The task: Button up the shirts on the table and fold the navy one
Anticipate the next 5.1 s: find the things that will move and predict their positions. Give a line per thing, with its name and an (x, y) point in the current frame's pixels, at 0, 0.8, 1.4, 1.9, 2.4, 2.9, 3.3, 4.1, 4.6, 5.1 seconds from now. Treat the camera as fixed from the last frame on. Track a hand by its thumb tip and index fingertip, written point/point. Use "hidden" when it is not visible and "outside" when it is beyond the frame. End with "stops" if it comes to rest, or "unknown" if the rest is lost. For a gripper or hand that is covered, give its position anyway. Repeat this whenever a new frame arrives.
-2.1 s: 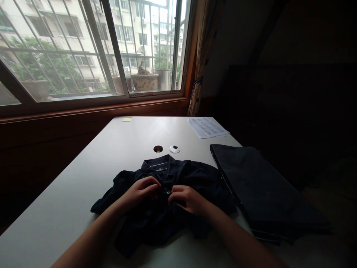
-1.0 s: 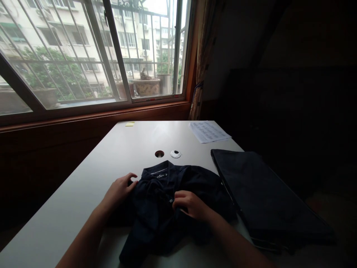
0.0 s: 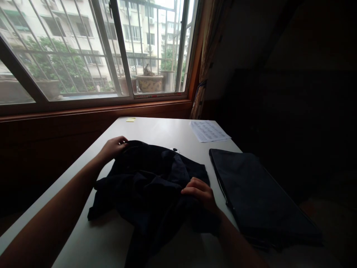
navy button-up shirt: (153, 192) (143, 196) (142, 200) (145, 203) (145, 201) (144, 201) (144, 199) (139, 191) (141, 188) (144, 178)
left hand: (130, 145)/(129, 145) (96, 141)/(95, 138) (143, 156)/(148, 155) (126, 154)/(125, 156) (114, 144)/(112, 147) (108, 153)/(109, 150) (106, 160)/(100, 157) (92, 120)/(85, 120) (93, 124)/(86, 125) (98, 152)/(95, 153)
right hand: (189, 195)/(182, 196) (196, 193)/(190, 199) outside (173, 234)/(182, 238) (168, 211)/(167, 202) (177, 214)/(178, 215) (184, 195)/(177, 181) (174, 204)/(173, 182) (183, 191)/(184, 191) (217, 175)/(216, 178)

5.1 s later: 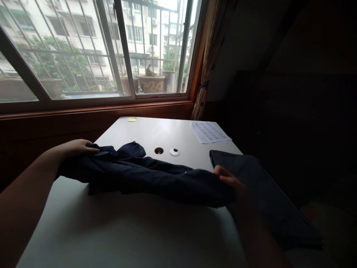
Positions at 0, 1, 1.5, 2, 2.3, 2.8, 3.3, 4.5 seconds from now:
navy button-up shirt: (145, 177) (154, 198) (153, 198) (158, 189) (170, 204) (155, 206) (84, 168) (85, 165)
left hand: (100, 151)/(97, 152) (117, 199)/(127, 177) (120, 176)/(126, 171) (136, 144)/(135, 142) (171, 166)/(167, 153) (156, 198)/(157, 185) (82, 148)/(74, 137) (92, 171)/(92, 156)
right hand: (218, 176)/(217, 180) (186, 183)/(190, 189) (184, 183)/(182, 178) (189, 199)/(191, 163) (175, 194)/(177, 167) (170, 199)/(162, 186) (168, 198)/(162, 196) (169, 199)/(164, 196)

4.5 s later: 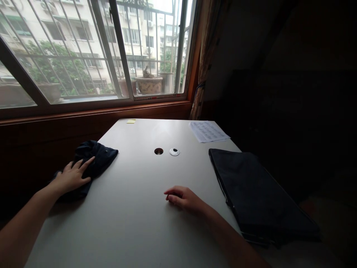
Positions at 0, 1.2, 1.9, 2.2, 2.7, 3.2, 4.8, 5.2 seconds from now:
navy button-up shirt: (85, 168) (77, 169) (69, 171) stops
gray polo shirt with white trim: (257, 191) (257, 191) (257, 191) (260, 190) (253, 191) (160, 209) (161, 186) (166, 185)
left hand: (92, 173)/(91, 158) (98, 168)/(93, 158) (143, 180)/(148, 177) (149, 189)/(154, 189) (148, 189)/(153, 190) (139, 215)/(157, 192) (124, 168)/(130, 169) (132, 172)/(141, 171)
right hand: (170, 198)/(165, 195) (222, 184)/(227, 172) (232, 192)/(235, 189) (240, 188)/(236, 189) (246, 177)/(241, 177) (159, 175)/(158, 179) (181, 182)/(181, 176) (154, 182)/(156, 187)

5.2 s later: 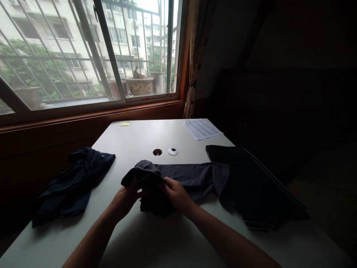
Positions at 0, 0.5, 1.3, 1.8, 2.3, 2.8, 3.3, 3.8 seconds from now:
gray polo shirt with white trim: (170, 186) (160, 186) (166, 200) (167, 199) (160, 200) (165, 197) (165, 201) (166, 207)
left hand: (135, 177)/(144, 175) (117, 171)/(120, 173) (131, 152)/(132, 146) (121, 203)/(127, 190) (81, 170)/(78, 164) (138, 217)/(153, 217) (127, 230)/(138, 229) (138, 219)/(145, 221)
right hand: (159, 185)/(161, 189) (187, 160)/(187, 159) (193, 147)/(191, 142) (197, 195)/(193, 183) (218, 189)/(212, 191) (189, 226)/(172, 215) (212, 204)/(206, 208) (228, 211)/(223, 216)

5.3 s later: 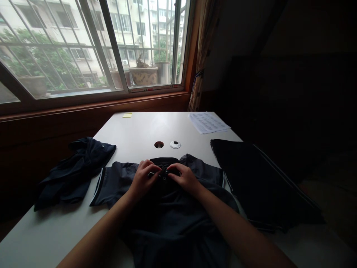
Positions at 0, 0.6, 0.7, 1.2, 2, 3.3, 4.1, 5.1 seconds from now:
left hand: (159, 172)/(161, 171) (165, 177)/(165, 175) (166, 177)/(166, 175) (166, 178)/(166, 176) (167, 178)/(165, 177) (164, 176)/(164, 174) (166, 180)/(165, 177) (166, 182)/(165, 181)
right hand: (169, 176)/(167, 170) (171, 176)/(168, 173) (171, 176)/(168, 173) (171, 174)/(169, 173) (170, 175)/(168, 175) (170, 178)/(169, 178) (173, 171)/(172, 169) (173, 174)/(171, 173)

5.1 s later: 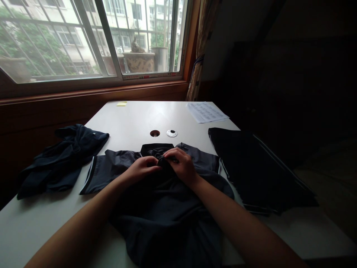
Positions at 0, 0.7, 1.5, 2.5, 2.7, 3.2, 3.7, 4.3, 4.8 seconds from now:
left hand: (161, 168)/(160, 167) (159, 165)/(159, 165) (160, 167)/(162, 160) (157, 161)/(157, 156) (157, 161)/(157, 156) (158, 163)/(158, 158) (159, 169)/(160, 165) (157, 164)/(158, 166) (157, 162)/(159, 165)
right hand: (168, 159)/(166, 158) (162, 168)/(161, 161) (167, 162)/(165, 161) (168, 166)/(160, 163) (162, 170)/(158, 167) (164, 170)/(162, 169) (165, 166)/(163, 166) (164, 167)/(159, 165) (164, 165)/(159, 161)

